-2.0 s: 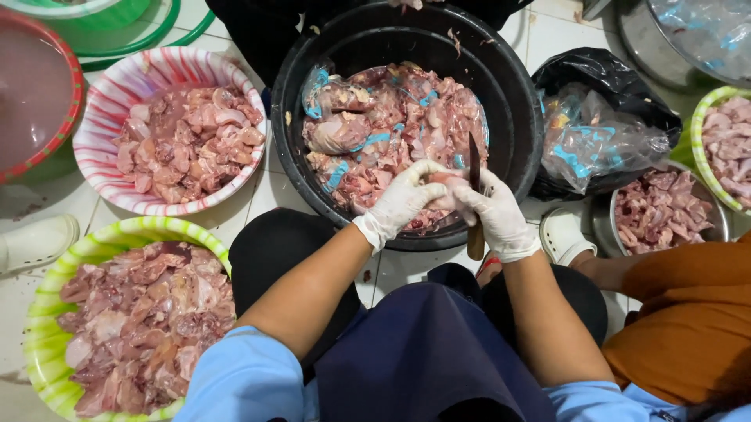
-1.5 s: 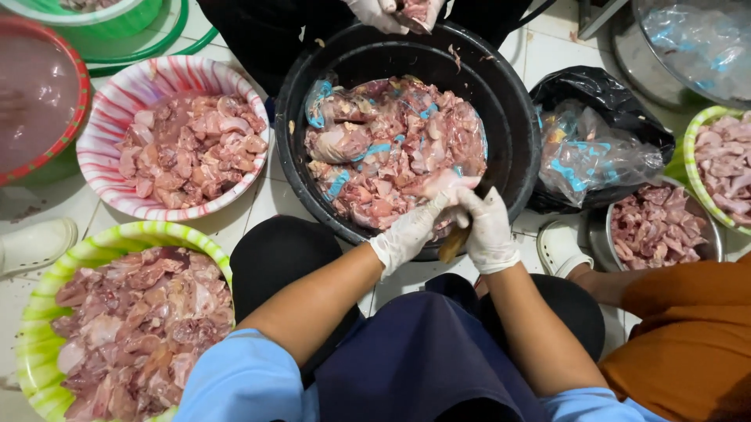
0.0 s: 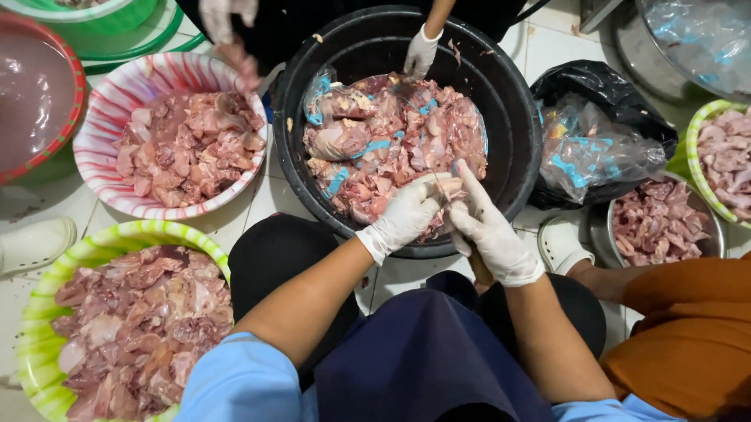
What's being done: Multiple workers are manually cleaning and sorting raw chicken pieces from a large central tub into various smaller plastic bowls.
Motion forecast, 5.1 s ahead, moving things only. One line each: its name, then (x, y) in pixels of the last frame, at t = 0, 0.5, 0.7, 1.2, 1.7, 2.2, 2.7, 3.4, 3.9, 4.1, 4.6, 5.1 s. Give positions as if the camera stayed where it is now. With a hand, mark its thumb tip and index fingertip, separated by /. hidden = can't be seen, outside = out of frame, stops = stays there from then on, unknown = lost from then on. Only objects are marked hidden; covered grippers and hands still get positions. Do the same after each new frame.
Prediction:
knife with wooden handle: (464, 234) (477, 229) (474, 232) (496, 198) (582, 194) (567, 187) (618, 198) (600, 209) (510, 194) (480, 179) (457, 168) (451, 178)
small raw chicken piece: (447, 191) (451, 197) (450, 195) (401, 178) (153, 122) hidden hidden hidden hidden hidden hidden hidden
raw chicken piece with pale skin: hidden hidden hidden hidden hidden hidden hidden hidden (411, 147) (434, 162) (422, 172) (429, 167)
left hand: (448, 194)/(459, 183) (449, 196)/(464, 182) (446, 198)/(461, 186) (411, 172)/(409, 162) (172, 118)/(153, 116) (394, 181)/(387, 180) (390, 182)/(391, 183) (406, 176)/(405, 175) (426, 145)/(420, 132) (447, 154)/(435, 150) (438, 191)/(416, 156) (433, 192)/(434, 157)
right hand: (451, 212)/(461, 165) (467, 198)/(473, 156) (456, 203)/(461, 160) (507, 175)/(479, 173) (601, 175)/(575, 166) (576, 170)/(551, 162) (629, 196)/(606, 182) (610, 204)/(586, 185) (513, 157)/(507, 150) (454, 178)/(464, 151) (434, 160)/(437, 156) (424, 163)/(431, 160)

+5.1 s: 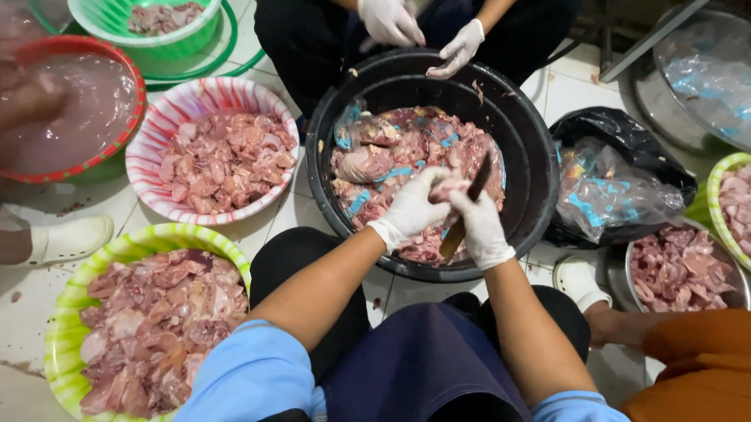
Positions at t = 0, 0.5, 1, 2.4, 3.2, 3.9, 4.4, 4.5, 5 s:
knife with wooden handle: (469, 202) (473, 215) (486, 211) (451, 206) (460, 195) (526, 194) (492, 210) (485, 217) (460, 205)
raw chicken piece with pale skin: (449, 190) (465, 186) (440, 169) (434, 194) (445, 178) (445, 176) (448, 181) (448, 185) (448, 193)
left hand: (452, 213)/(454, 181) (480, 188)/(471, 175) (442, 180)/(438, 163) (444, 203)/(438, 196) (456, 186)/(451, 173) (441, 193)/(451, 162) (441, 195)/(453, 167) (442, 201)/(453, 171) (448, 210)/(457, 187)
right hand: (445, 186)/(451, 183) (480, 193)/(474, 194) (490, 191)/(481, 171) (445, 209)/(445, 187) (449, 198)/(458, 175) (527, 174)/(535, 157) (485, 202)/(487, 167) (474, 205)/(474, 162) (453, 213)/(453, 177)

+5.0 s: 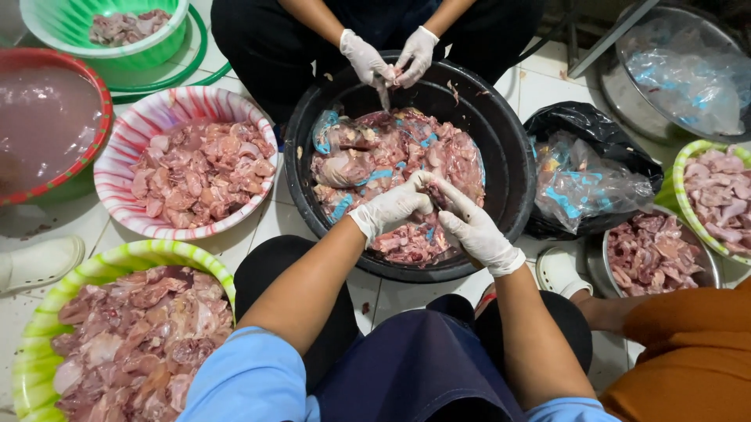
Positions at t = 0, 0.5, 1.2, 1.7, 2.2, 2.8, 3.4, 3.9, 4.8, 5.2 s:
knife with wooden handle: (444, 205) (436, 199) (487, 199) (479, 215) (468, 218) (481, 214) (482, 217) (471, 222) (480, 220) (499, 198)
raw chicken piece with pale skin: (431, 193) (425, 200) (439, 191) (438, 187) (444, 198) (458, 202) (456, 213) (443, 183) (440, 193) (439, 190)
left hand: (432, 210)/(439, 187) (428, 199)/(429, 187) (433, 201)/(446, 168) (426, 207)/(433, 173) (450, 202)/(435, 180) (460, 219)/(455, 187) (458, 194)/(449, 200) (437, 192)/(431, 174) stops
right hand: (438, 213)/(435, 178) (432, 206)/(433, 180) (495, 177)/(494, 161) (471, 192)/(475, 180) (438, 215)/(454, 183) (471, 192)/(467, 191) (468, 188)/(461, 193) (468, 205)/(473, 168) (482, 190)/(472, 169) (502, 188)/(485, 182)

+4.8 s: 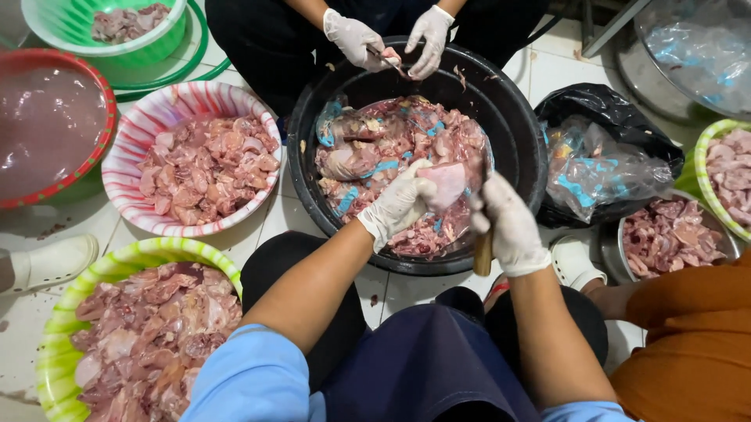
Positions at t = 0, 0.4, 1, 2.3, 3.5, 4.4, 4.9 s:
knife with wooden handle: (485, 211) (505, 187) (452, 205) (489, 196) (574, 191) (588, 199) (557, 195)
raw chicken piece with pale skin: (444, 184) (444, 180) (449, 178) (439, 172) (184, 161) (203, 212) (203, 212)
left hand: (436, 192)/(431, 174) (438, 187)/(432, 169) (443, 196)/(437, 182) (436, 179)/(425, 162) (206, 147)/(189, 136) (418, 213)/(419, 215) (455, 183)/(452, 183)
right hand: (486, 180)/(476, 158) (509, 176)/(490, 171) (451, 196)/(464, 158) (494, 178)/(482, 172) (595, 186)/(569, 181) (602, 193)/(575, 186) (568, 184)/(544, 171)

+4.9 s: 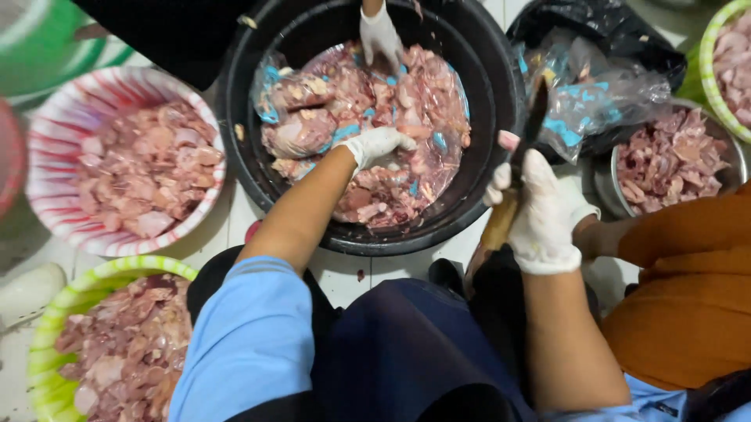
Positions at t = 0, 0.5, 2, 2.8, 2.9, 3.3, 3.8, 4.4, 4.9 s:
knife with wooden handle: (520, 166) (442, 163) (446, 182) (422, 185) (424, 178) (412, 189) (401, 169) (392, 158) (432, 166)
large raw chicken piece with loose skin: (399, 152) (374, 152) (415, 154) (400, 176) (394, 173) (394, 186) (399, 184) (389, 183) (402, 172)
left hand: (417, 148)/(415, 146) (388, 164)/(380, 129) (408, 168)/(400, 145) (406, 165)/(405, 153) (401, 157)/(406, 145) (413, 170)/(415, 143) (405, 165)/(399, 152) (386, 159)/(377, 167) (406, 149)/(419, 143)
right hand: (530, 153)/(505, 136) (420, 169)/(416, 149) (429, 154)/(427, 137) (414, 167)/(414, 145) (421, 170)/(413, 155) (406, 181)/(401, 157) (398, 172)/(404, 146) (385, 164)/(395, 141) (429, 156)/(417, 147)

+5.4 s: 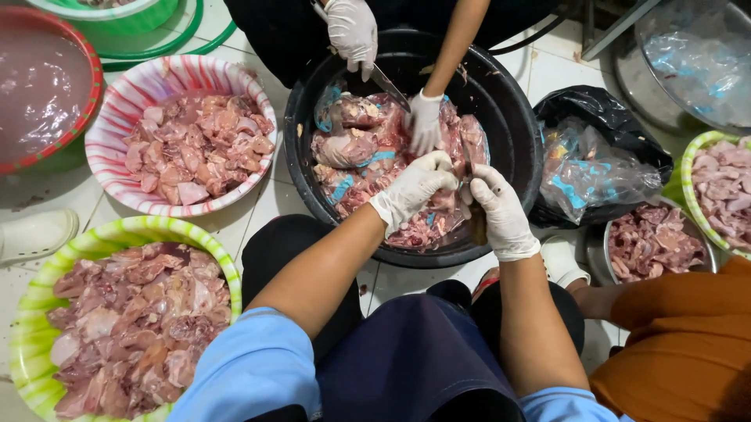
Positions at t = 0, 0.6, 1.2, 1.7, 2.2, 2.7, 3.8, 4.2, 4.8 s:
knife with wooden handle: (472, 188) (464, 186) (520, 171) (515, 174) (523, 171) (515, 179) (438, 219) (460, 194) (487, 202)
large raw chicken piece with loose skin: (452, 188) (453, 166) (457, 174) (468, 191) (472, 186) (427, 190) (423, 193) (429, 181) (444, 197)
left hand: (455, 188)/(448, 177) (454, 161)/(447, 169) (441, 162)/(434, 156) (473, 196)/(483, 175) (484, 200)/(472, 196) (442, 179)/(434, 182) (419, 173)/(425, 164) (408, 173)/(412, 148) (457, 193)/(441, 195)
right hand: (473, 182)/(467, 171) (470, 164)/(467, 165) (542, 151)/(522, 149) (535, 169)/(506, 154) (538, 155)/(521, 151) (531, 156)/(512, 155) (441, 190)/(428, 201) (444, 178)/(435, 172) (466, 202)/(465, 181)

